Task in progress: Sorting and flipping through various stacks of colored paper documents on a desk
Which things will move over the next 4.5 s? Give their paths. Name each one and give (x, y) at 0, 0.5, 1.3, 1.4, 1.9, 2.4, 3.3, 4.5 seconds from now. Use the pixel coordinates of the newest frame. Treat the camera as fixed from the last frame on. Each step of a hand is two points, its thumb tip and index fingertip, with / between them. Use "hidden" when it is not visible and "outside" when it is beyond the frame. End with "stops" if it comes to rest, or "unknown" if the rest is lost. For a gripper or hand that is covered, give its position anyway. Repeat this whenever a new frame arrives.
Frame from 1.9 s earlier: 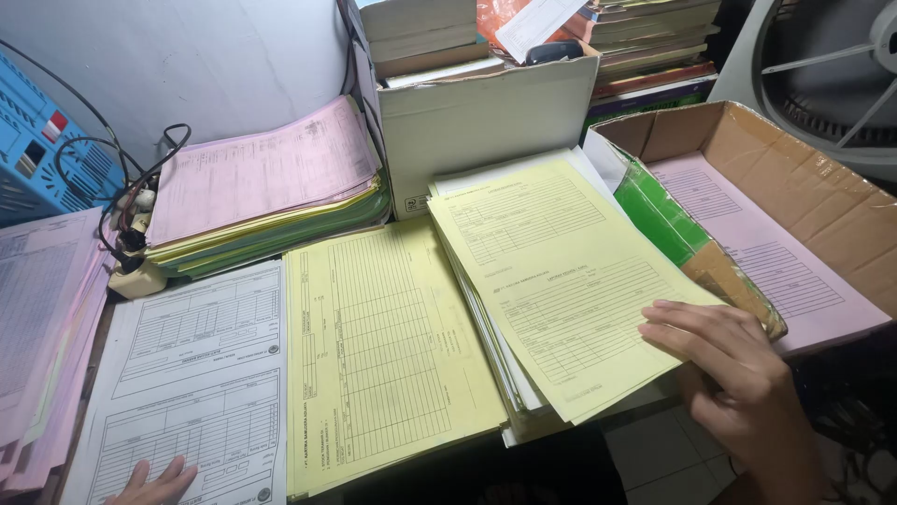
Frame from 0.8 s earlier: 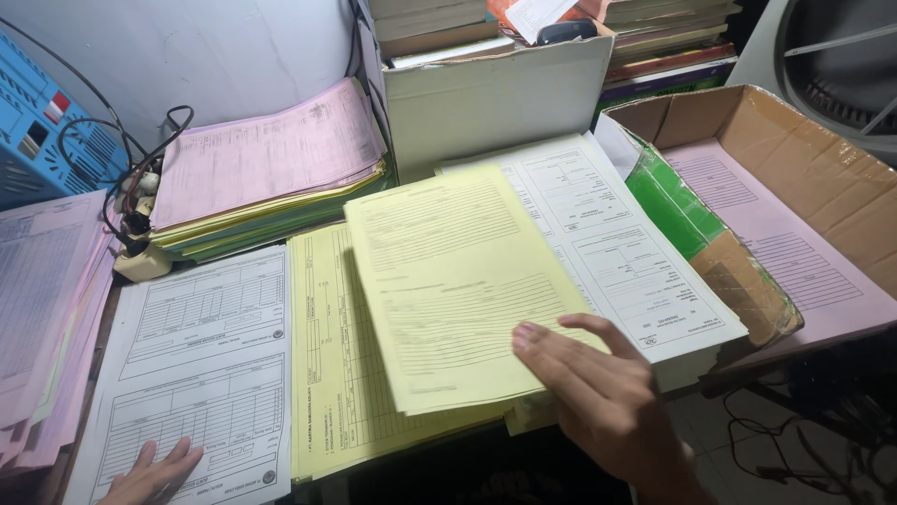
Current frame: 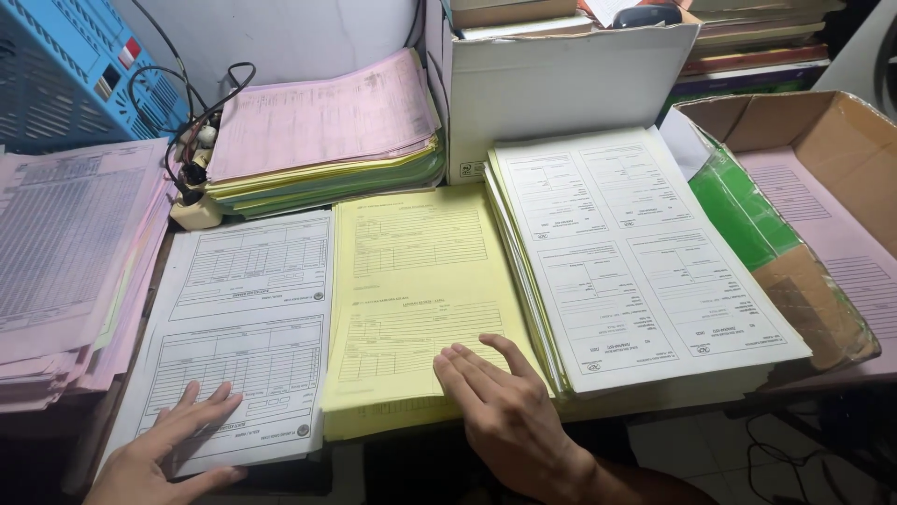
yellow form sheets with two tables: (421, 295) (421, 292) (455, 295) stops
white four-panel form sheet: (626, 245) (626, 245) (626, 245) (626, 245) (631, 246) (642, 245) (588, 235) (301, 328)
left hand: (237, 480)/(241, 400) (217, 488)/(232, 400) (237, 449)/(225, 393) (238, 450)/(225, 395) (189, 369)/(215, 377) (221, 469)/(232, 395) (219, 403)/(235, 389) (211, 496)/(236, 444)
right hand: (477, 377)/(437, 363) (426, 443)/(435, 393) (592, 503)/(564, 457) (646, 425)/(653, 372) (778, 366)/(729, 343) (769, 340)/(765, 328) (708, 332)/(672, 319) (321, 458)/(298, 437)

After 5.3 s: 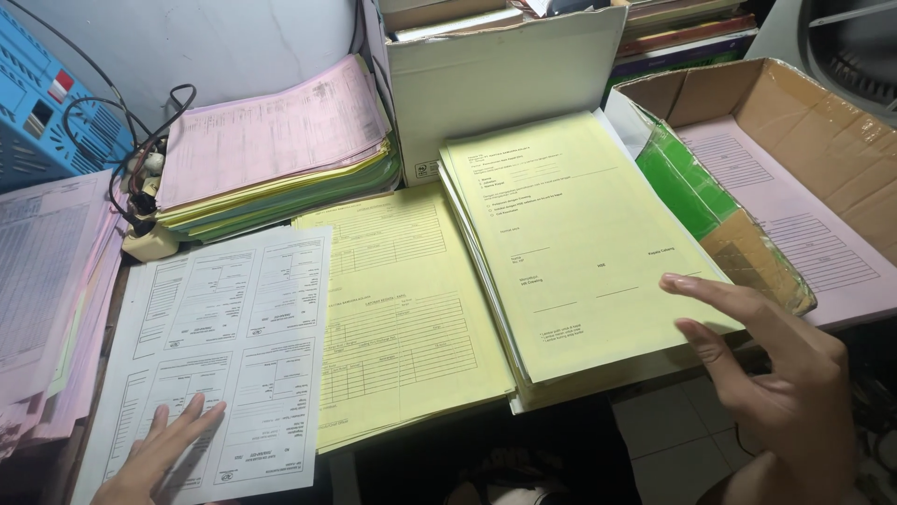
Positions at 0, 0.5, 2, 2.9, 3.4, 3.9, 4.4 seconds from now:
white four-panel form sheet: (235, 351) (231, 347) (233, 349) (179, 351) (200, 349) stops
left hand: outside/(221, 402) outside/(211, 402) outside/(212, 405) outside/(210, 406) outside/(218, 419) (205, 490)/(213, 424) (205, 490)/(211, 425)
right hand: (680, 322)/(680, 283) (686, 312)/(683, 280) (676, 339)/(654, 317) (656, 342)/(637, 321) (680, 335)/(647, 318) (704, 318)/(666, 297) (714, 284)/(719, 282)

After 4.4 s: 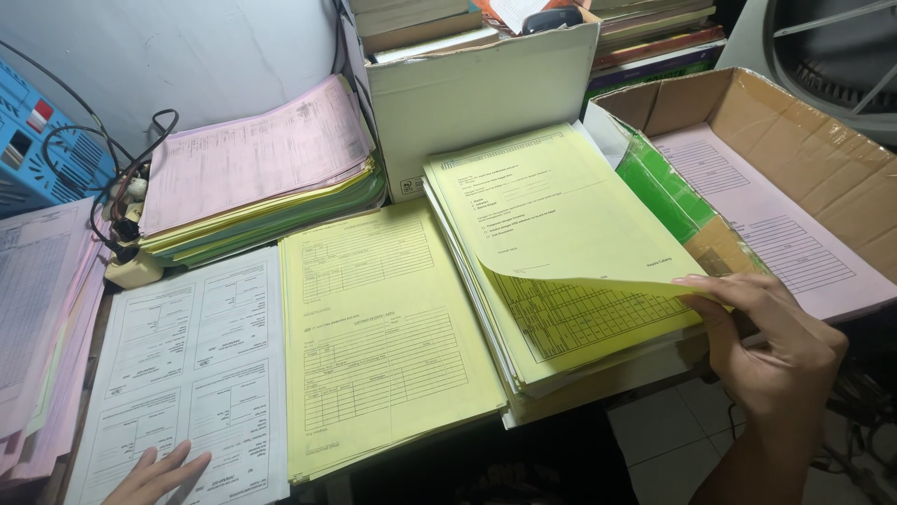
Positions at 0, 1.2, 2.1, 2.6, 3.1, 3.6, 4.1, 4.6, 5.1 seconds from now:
bunch of yellow sheets topped by a letter form: (561, 229) (560, 228) (560, 224) (558, 224) (558, 226) (561, 227) (487, 246) (369, 321) (380, 319)
right hand: (695, 288)/(700, 285) (662, 351)/(638, 302) (695, 301)/(703, 306) (708, 303)/(702, 306) (686, 303)/(703, 301) (704, 294)/(683, 296) (647, 295)/(585, 269) (429, 393)/(405, 378) (438, 445)/(416, 408)

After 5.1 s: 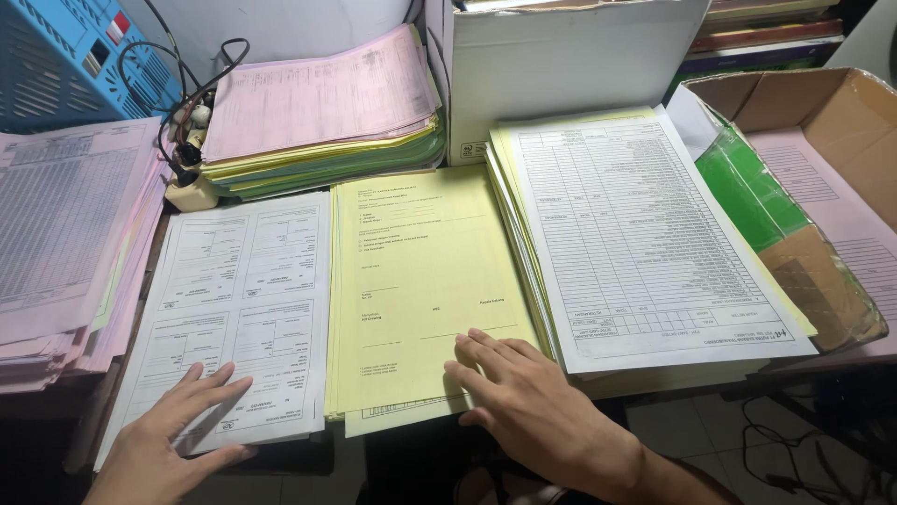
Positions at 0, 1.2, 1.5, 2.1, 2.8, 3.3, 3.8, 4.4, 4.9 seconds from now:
white sheet with dense table: (634, 231) (634, 231) (634, 231) (634, 231) (622, 243) (617, 237) (345, 240) (227, 316) (222, 317)
left hand: (249, 457)/(250, 384) (249, 451)/(252, 379) (253, 456)/(254, 381) (255, 452)/(269, 371) (257, 450)/(261, 373) (236, 456)/(262, 371) (142, 451)/(111, 443) (146, 422)/(139, 421) (248, 465)/(245, 382)
right hand: (466, 412)/(450, 373) (331, 444)/(304, 413) (326, 433)/(333, 414) (370, 482)/(333, 442) (738, 365)/(684, 323) (772, 342)/(732, 309) (406, 363)/(383, 334) (286, 406)/(262, 391) (314, 471)/(271, 421)

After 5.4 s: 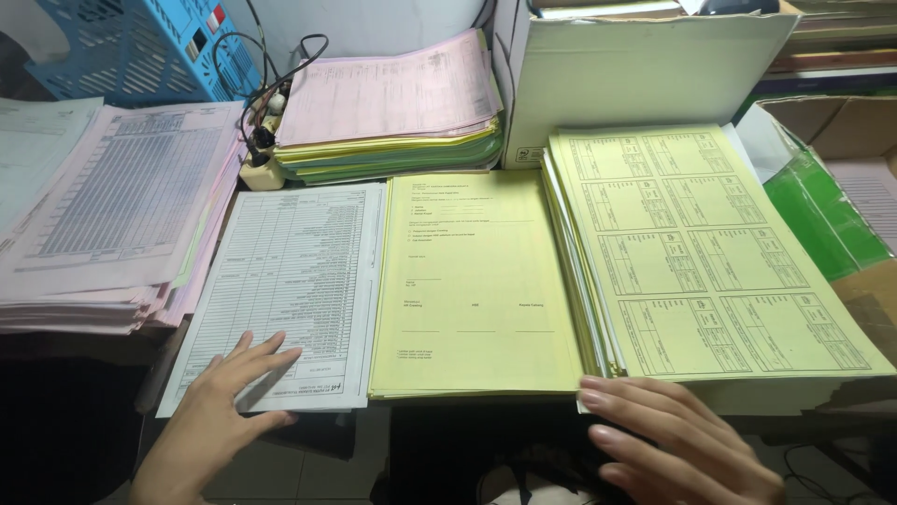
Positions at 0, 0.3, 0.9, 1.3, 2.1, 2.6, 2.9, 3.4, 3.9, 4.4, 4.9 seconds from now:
white sheet with dense table: (287, 288) (306, 290) stops
yellow sheet with eight boxes: (687, 241) (687, 241) (685, 245) (702, 261) (513, 255) (485, 275) (477, 277) (511, 276) stops
yellow sheet with blue tables: hidden hidden hidden hidden (712, 251) (712, 251) (712, 251) (718, 255) (731, 265) (679, 278) (471, 237)
left hand: (292, 420)/(303, 348) (345, 358)/(339, 330) (683, 381)/(703, 365) (691, 372)/(694, 377) (406, 345)/(425, 332) (414, 354)/(434, 353) (437, 400)/(428, 377) (491, 405)/(505, 363) (723, 434)/(742, 429) (658, 405)/(668, 387) (432, 351)/(471, 334)
right hand: (595, 471)/(591, 425) (802, 361)/(800, 335) (806, 377)/(765, 343) (850, 392)/(806, 367) (812, 393)/(779, 358) (812, 388)/(781, 356) (844, 391)/(787, 356) (845, 388)/(819, 369) (846, 387)/(804, 374) (727, 428)/(686, 399) (760, 398)/(766, 345)

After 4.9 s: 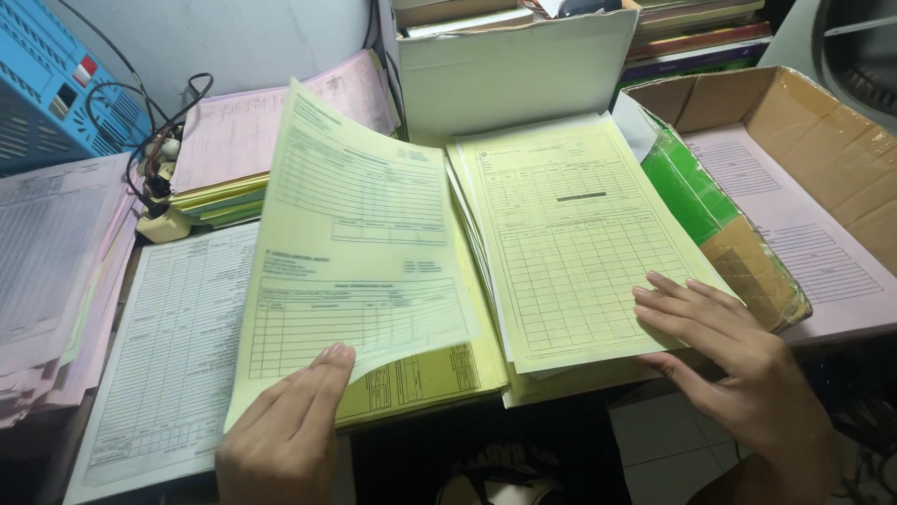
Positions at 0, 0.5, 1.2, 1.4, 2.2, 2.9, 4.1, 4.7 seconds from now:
yellow sheet with blue tables: (357, 255) (369, 299) (390, 291) stops
left hand: (314, 377)/(352, 353) (363, 398)/(381, 376) (377, 385)/(395, 363) (384, 388)/(400, 367) (401, 419)/(400, 355) (412, 415)/(403, 345) stops

